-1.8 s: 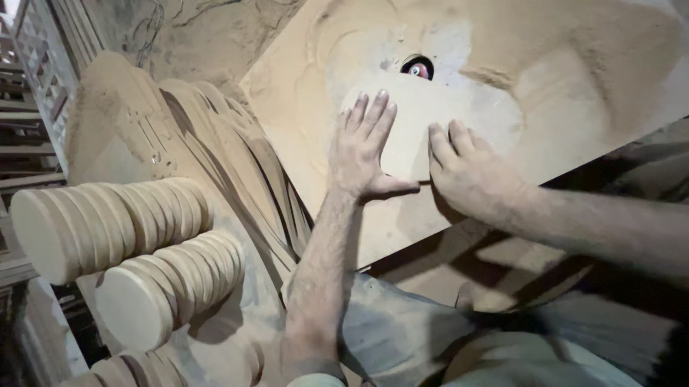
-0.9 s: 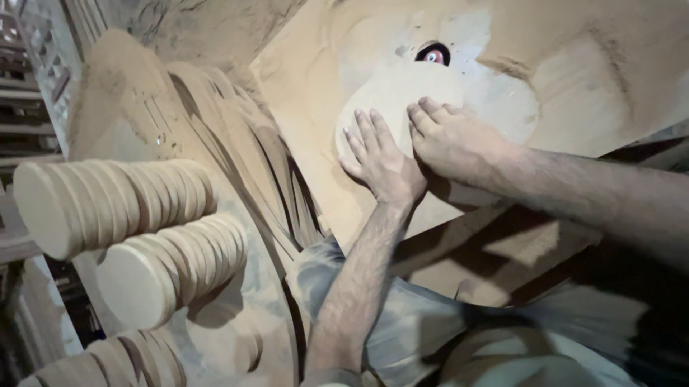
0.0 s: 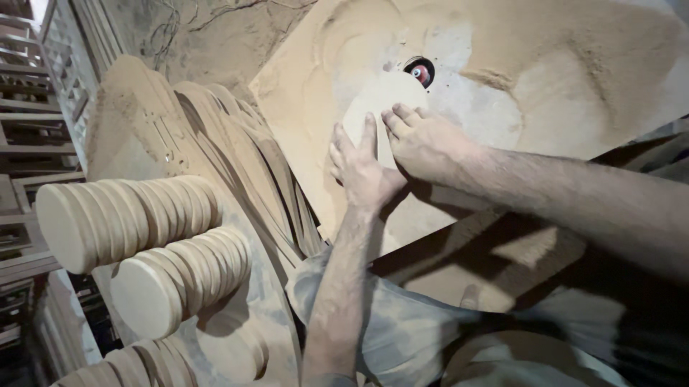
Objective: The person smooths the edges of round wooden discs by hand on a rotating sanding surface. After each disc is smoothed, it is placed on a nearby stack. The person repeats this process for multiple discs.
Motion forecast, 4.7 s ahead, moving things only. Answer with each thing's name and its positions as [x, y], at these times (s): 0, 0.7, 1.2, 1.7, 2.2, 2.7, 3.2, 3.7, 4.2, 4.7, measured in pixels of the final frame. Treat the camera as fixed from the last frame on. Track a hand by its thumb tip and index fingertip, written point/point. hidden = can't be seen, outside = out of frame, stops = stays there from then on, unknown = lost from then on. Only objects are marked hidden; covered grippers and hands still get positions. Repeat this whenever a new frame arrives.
oval wooden disc: [388, 131] [370, 130] [367, 132] [365, 118] [361, 138] [360, 108] [368, 105] [354, 107] [361, 108] [354, 101]
left hand: [412, 164]/[371, 115] [371, 156]/[360, 109] [384, 139]/[363, 112] [385, 122]/[363, 101] [407, 169]/[380, 101] [394, 152]/[365, 90] [396, 140]/[357, 94] [368, 157]/[354, 76] [385, 137]/[346, 90] [420, 167]/[359, 114]
right hand: [406, 151]/[394, 122] [401, 152]/[385, 129] [411, 154]/[394, 128] [434, 153]/[410, 132] [431, 156]/[405, 145] [408, 141]/[392, 110] [401, 124]/[392, 97] [402, 127]/[394, 98] [395, 128]/[384, 98] [394, 116]/[376, 83]

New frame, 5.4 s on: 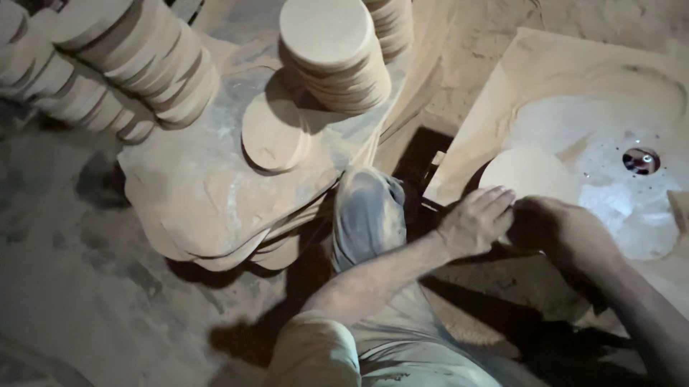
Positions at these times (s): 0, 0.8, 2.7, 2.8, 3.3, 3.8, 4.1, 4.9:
oval wooden disc: [527, 196] [370, 11] hidden hidden [331, 17] [331, 17] [331, 17] hidden
oval wooden disc: [271, 131] [271, 131] [272, 149] [274, 144] [443, 181] [561, 235] [586, 217] [596, 226]
left hand: [498, 222]/[510, 205] outside [307, 158]/[260, 139] [304, 151]/[264, 135] [401, 199]/[438, 182] [561, 204]/[557, 174] [560, 243]/[622, 199] [556, 230]/[636, 182]
right hand: [530, 232]/[526, 213] [544, 249]/[534, 221] [598, 260]/[606, 237] [603, 265]/[611, 240] [574, 273]/[589, 233] [636, 264]/[661, 232] [653, 222]/[677, 212] [585, 257]/[646, 227]

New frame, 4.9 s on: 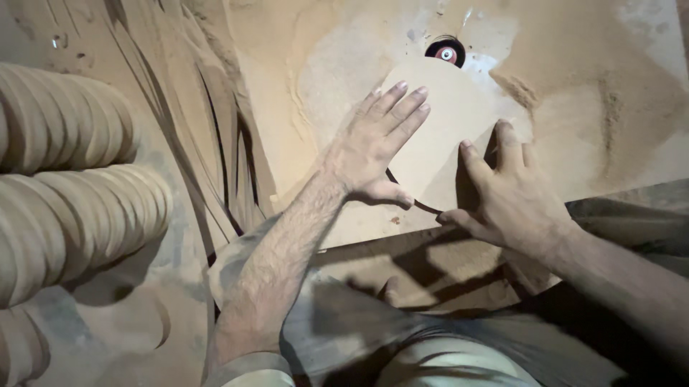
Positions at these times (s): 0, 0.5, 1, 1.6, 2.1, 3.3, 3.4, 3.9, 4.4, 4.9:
oval wooden disc: [444, 137] [445, 136] [441, 135] [432, 127] [426, 120] [427, 114] [423, 113] [414, 113] [406, 110] [414, 110]
left hand: [406, 207]/[426, 105] [403, 209]/[430, 103] [410, 209]/[432, 105] [442, 195]/[419, 92] [451, 178]/[400, 88] [432, 171]/[404, 85] [432, 171]/[399, 86] [434, 167]/[382, 91] [430, 157]/[372, 90] [426, 160]/[378, 87]
right hand: [447, 218]/[471, 141] [452, 217]/[467, 143] [460, 216]/[467, 138] [489, 195]/[457, 156] [490, 168]/[454, 134] [472, 161]/[449, 131] [470, 158]/[447, 130] [461, 144]/[436, 119] [453, 130]/[427, 103] [457, 143]/[433, 114]

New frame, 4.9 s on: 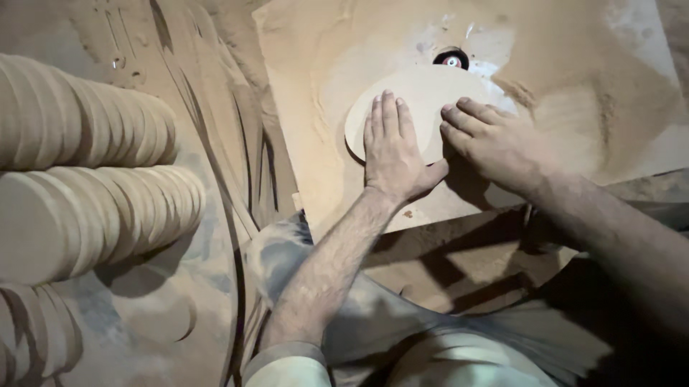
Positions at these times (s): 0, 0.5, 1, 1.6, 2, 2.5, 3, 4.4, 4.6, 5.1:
oval wooden disc: [428, 118] [421, 119] [416, 127] [411, 125] [406, 119] [416, 128] [415, 126] [411, 108] [410, 103] [416, 115]
left hand: [441, 163]/[396, 98] [411, 169]/[398, 103] [422, 174]/[389, 113] [419, 171]/[386, 113] [425, 162]/[382, 109] [434, 169]/[393, 118] [417, 165]/[408, 113] [408, 128]/[400, 107] [405, 119]/[396, 99] [416, 126]/[408, 107]
right hand: [468, 147]/[446, 121] [467, 144]/[442, 119] [462, 144]/[438, 119] [442, 161]/[422, 134] [440, 149]/[420, 123] [455, 159]/[434, 130] [457, 152]/[436, 125] [433, 145]/[425, 121] [430, 138]/[422, 111] [441, 146]/[429, 114]

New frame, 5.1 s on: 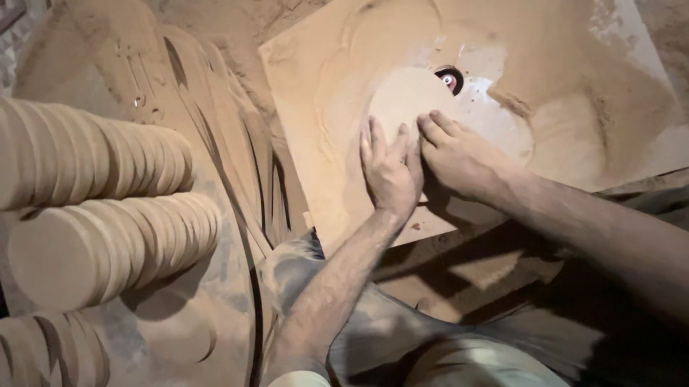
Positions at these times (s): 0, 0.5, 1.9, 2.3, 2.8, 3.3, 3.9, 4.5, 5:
oval wooden disc: [413, 133] [446, 144] [426, 126] [422, 125] [433, 127] [447, 128] [436, 131] [430, 130] [422, 131]
left hand: [414, 144]/[405, 127] [438, 158]/[428, 138] [428, 145]/[417, 111] [424, 143]/[405, 110] [439, 139]/[421, 105] [457, 160]/[441, 108] [431, 177]/[439, 104] [428, 171]/[420, 104] [434, 166]/[406, 109]
right hand: [440, 161]/[426, 131] [453, 222]/[447, 155] [455, 177]/[435, 140] [451, 161]/[428, 132] [463, 167]/[442, 133] [484, 169]/[456, 133] [463, 163]/[445, 129] [453, 164]/[442, 132] [446, 156]/[436, 129]

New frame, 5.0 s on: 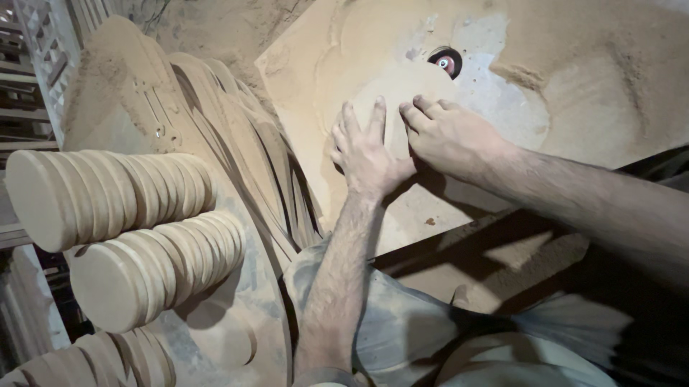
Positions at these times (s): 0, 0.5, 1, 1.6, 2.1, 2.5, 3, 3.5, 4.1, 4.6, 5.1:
oval wooden disc: [401, 120] [395, 111] [400, 118] [396, 116] [395, 101] [402, 117] [408, 121] [406, 113] [387, 89] [400, 104] [414, 112]
left hand: [420, 154]/[380, 100] [395, 123]/[378, 98] [398, 126]/[378, 98] [422, 158]/[383, 95] [398, 116]/[381, 86] [397, 137]/[386, 94] [414, 145]/[416, 107] [413, 125]/[406, 94] [392, 97]/[382, 68] [407, 120]/[396, 87] [409, 173]/[408, 98]
right hand: [429, 143]/[415, 116] [420, 145]/[407, 118] [426, 143]/[407, 117] [423, 140]/[408, 115] [424, 146]/[416, 125] [436, 155]/[423, 132] [446, 156]/[428, 133] [443, 170]/[429, 136] [445, 154]/[414, 113] [442, 170]/[426, 129] [457, 162]/[440, 127]

